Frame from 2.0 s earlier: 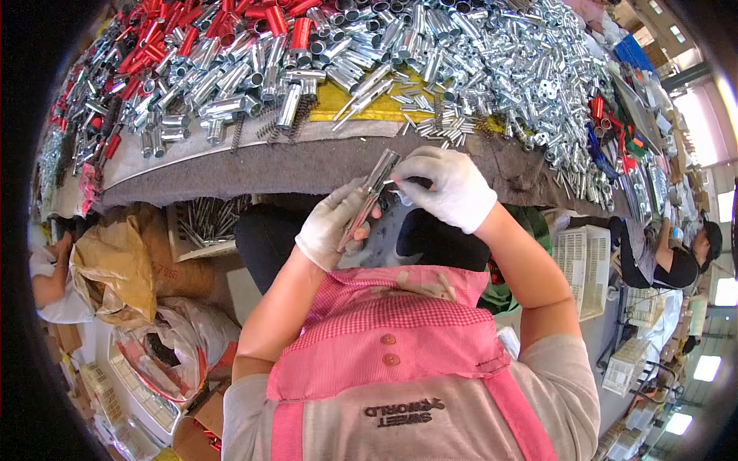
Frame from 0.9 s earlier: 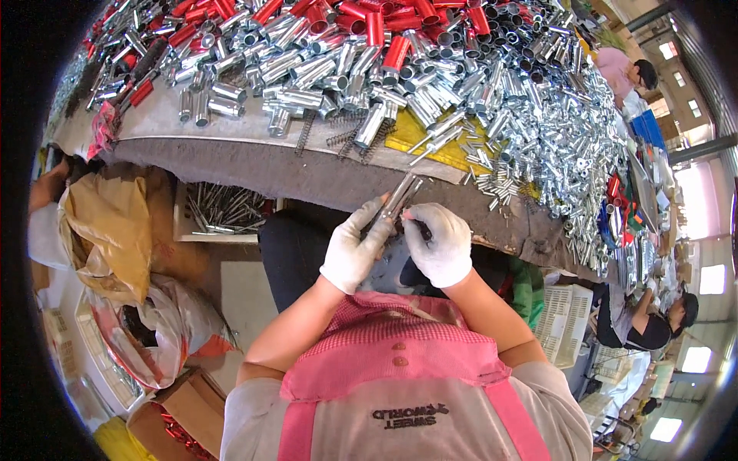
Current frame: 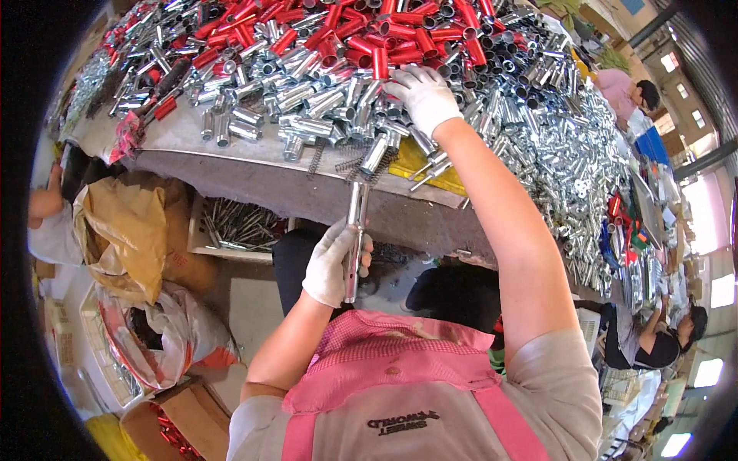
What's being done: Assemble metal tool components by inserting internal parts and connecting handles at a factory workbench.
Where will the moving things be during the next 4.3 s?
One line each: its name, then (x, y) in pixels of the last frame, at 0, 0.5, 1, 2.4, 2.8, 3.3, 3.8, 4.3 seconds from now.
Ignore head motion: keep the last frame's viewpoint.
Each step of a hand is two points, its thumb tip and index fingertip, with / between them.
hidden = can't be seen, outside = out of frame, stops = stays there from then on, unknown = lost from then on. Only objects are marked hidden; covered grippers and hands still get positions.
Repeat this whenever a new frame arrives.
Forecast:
silver slotted tube assembly: (355, 236) (385, 248) (325, 256) (420, 216) (454, 280) hidden hidden hidden
red metal sleeve: (407, 145) (423, 238) (332, 229) (438, 195) (476, 274) (483, 303) (449, 289) (444, 302)
dark coil spring: hidden hidden hidden (506, 194) (506, 272) (491, 294) (454, 268) (459, 292)
left hand: (350, 225)/(363, 222) (399, 268)/(388, 237) (351, 248)/(341, 240) (448, 225)/(435, 204) (475, 303)/(483, 250) (474, 322)/(473, 300) (445, 307)/(438, 294) (437, 319)/(433, 298)
right hand: (404, 94)/(388, 86) (422, 257)/(408, 235) (396, 145)/(380, 131) (526, 183)/(529, 167) (508, 278)/(510, 268) (518, 295)/(509, 296) (463, 345)/(466, 340) (530, 312)/(529, 306)

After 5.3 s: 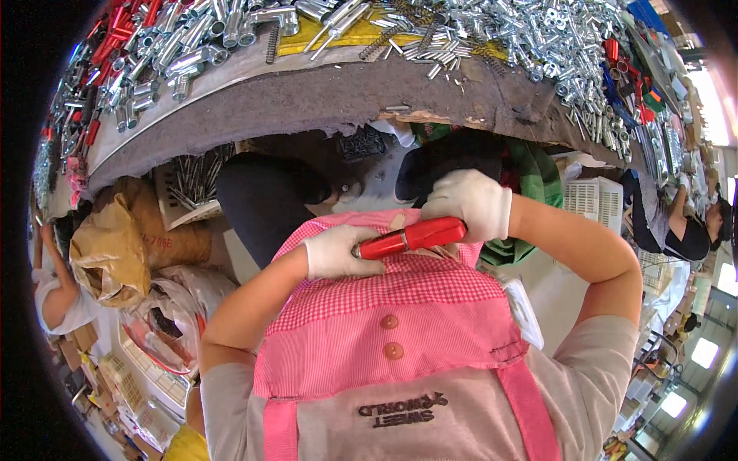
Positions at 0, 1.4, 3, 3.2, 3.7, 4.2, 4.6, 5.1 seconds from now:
silver slotted tube assembly: (357, 251) (258, 66) (340, 123) (327, 126) (368, 139) (377, 178) (385, 186) (290, 162)
red metal sleeve: (383, 245) (359, 131) (317, 192) (307, 199) hidden hidden hidden (331, 209)
red pistol-grip handle: (436, 233) (417, 208) (304, 222) (295, 232) (288, 220) (282, 208) (290, 212) (363, 239)
silver nozzle sleeve: hidden hidden hidden hidden (413, 75) (414, 154) (427, 162) (230, 85)
left hand: (379, 266)/(378, 248) (250, 46)/(288, 37) (323, 156)/(345, 144) (312, 162)/(336, 150) (347, 171)/(365, 160) (378, 190)/(391, 172) (389, 197)/(396, 177) (269, 129)/(288, 94)
right hand: (444, 237)/(433, 224) (436, 185)/(371, 182) (292, 31)/(294, 19) (297, 32)/(304, 14) (434, 87)/(403, 58) (442, 157)/(398, 91) (448, 129)/(429, 56) (376, 253)/(359, 150)

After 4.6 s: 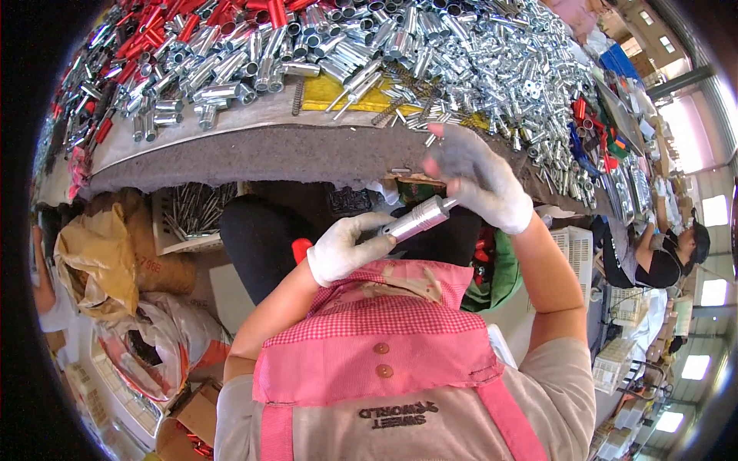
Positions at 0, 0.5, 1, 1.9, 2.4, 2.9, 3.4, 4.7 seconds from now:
silver slotted tube assembly: (386, 234) (325, 204) (334, 233) hidden hidden hidden hidden hidden
red pistol-grip handle: (302, 250) (374, 273) (405, 258) (370, 262) (370, 261) hidden hidden hidden
silver nozzle sleeve: (422, 216) (283, 130) hidden hidden hidden hidden hidden hidden
left hand: (391, 243)/(395, 227) (317, 174)/(325, 147) (311, 203)/(320, 206) (357, 248)/(357, 253) (353, 242)/(359, 246) (356, 229)/(350, 225) (345, 225)/(341, 221) (336, 222)/(332, 230)
right hand: (446, 188)/(435, 131) (377, 290)/(369, 202) (401, 276)/(402, 247) (378, 271)/(377, 253) (376, 271)/(378, 255) (359, 251)/(363, 242) (353, 251)/(357, 245) (351, 250)/(349, 239)

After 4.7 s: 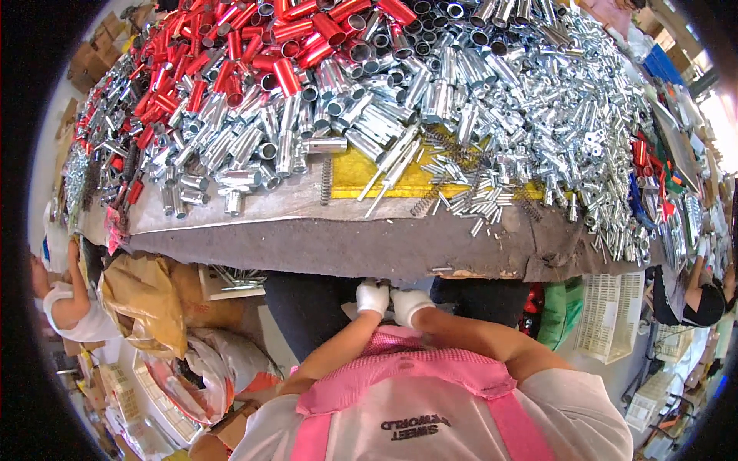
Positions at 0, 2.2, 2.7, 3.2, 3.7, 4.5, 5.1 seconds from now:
silver piston rod: (392, 158) (392, 158) (392, 158) (423, 186) (460, 221) (401, 230) (407, 259)
left hand: (382, 278)/(379, 285) (406, 256)/(409, 242) (381, 183)/(371, 164) (383, 130)/(391, 112) (412, 213)/(421, 200) (386, 219)/(420, 217) (399, 244)/(418, 230)
right hand: (396, 311)/(395, 298) (556, 414)/(557, 413) (480, 194)/(474, 182) (470, 170)/(480, 146) (468, 230)/(476, 214) (535, 73)/(526, 63) (523, 76)/(519, 57)

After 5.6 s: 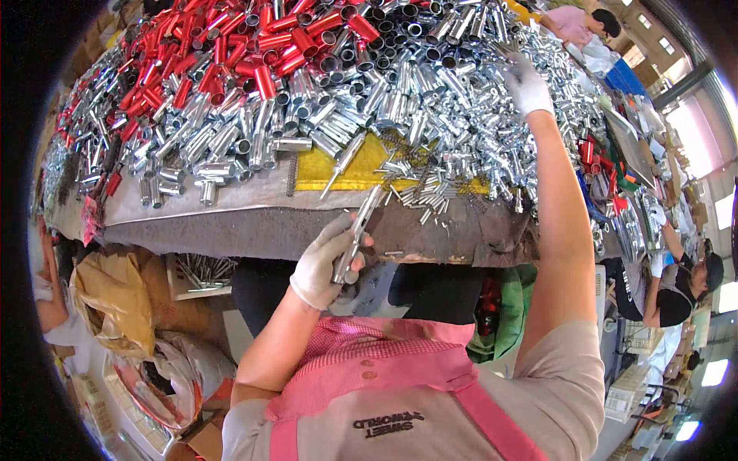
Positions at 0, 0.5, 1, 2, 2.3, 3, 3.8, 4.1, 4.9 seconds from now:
silver piston rod: (353, 242) (348, 249) (357, 252) (354, 245) (360, 239) (354, 225) hidden hidden (311, 223)
left hand: (348, 236)/(358, 220) (343, 246)/(352, 229) (351, 248)/(359, 228) (352, 239)/(360, 221) (353, 233)/(363, 217) (349, 219)/(358, 208) (380, 218)/(392, 199) (368, 189)/(370, 174) (381, 195)/(391, 174)
right hand: (499, 74)/(503, 64) (478, 82)/(475, 74) (482, 87)/(480, 81) (509, 64)/(505, 59) (489, 76)/(490, 66) (448, 125)/(440, 123) (421, 202)/(407, 191) (409, 213)/(394, 198) (406, 220)/(408, 189)

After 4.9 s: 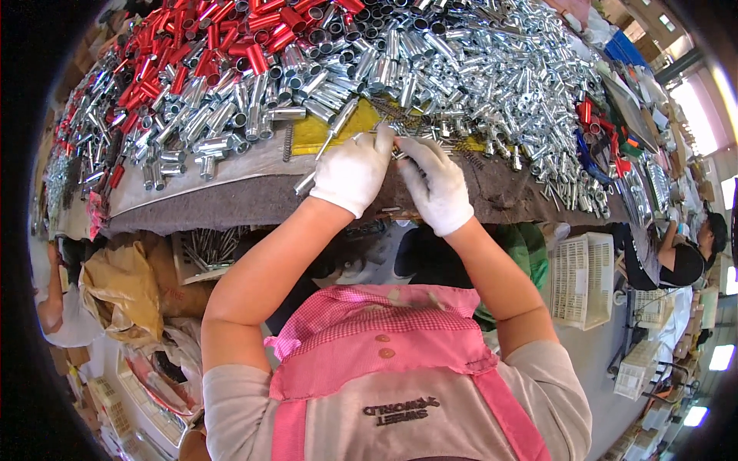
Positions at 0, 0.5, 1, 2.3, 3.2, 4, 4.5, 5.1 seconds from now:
silver piston rod: (309, 181) (309, 181) (331, 158) (324, 187) (363, 254) (349, 277) (334, 280) (336, 269)
dark coil spring: hidden hidden (404, 169) (369, 151) hidden hidden hidden hidden
silver slotted tube: hidden hidden hidden (470, 19) (411, 218) (392, 251) (361, 244) (358, 222)
small steel pin: hidden hidden hidden hidden hidden hidden (423, 187) (360, 235)
left hand: (377, 151)/(386, 130) (397, 177)/(393, 161) (330, 173)/(329, 149) (323, 194)/(333, 195) (358, 245)/(362, 235) (360, 244)/(387, 251) (334, 259)/(355, 250) (331, 243)/(353, 238)
right hand: (402, 171)/(403, 141) (449, 148)/(454, 121) (411, 175)/(405, 164) (467, 27)/(467, 24) (417, 212)/(400, 181) (393, 218)/(373, 223) (431, 193)/(427, 185) (377, 236)/(369, 229)

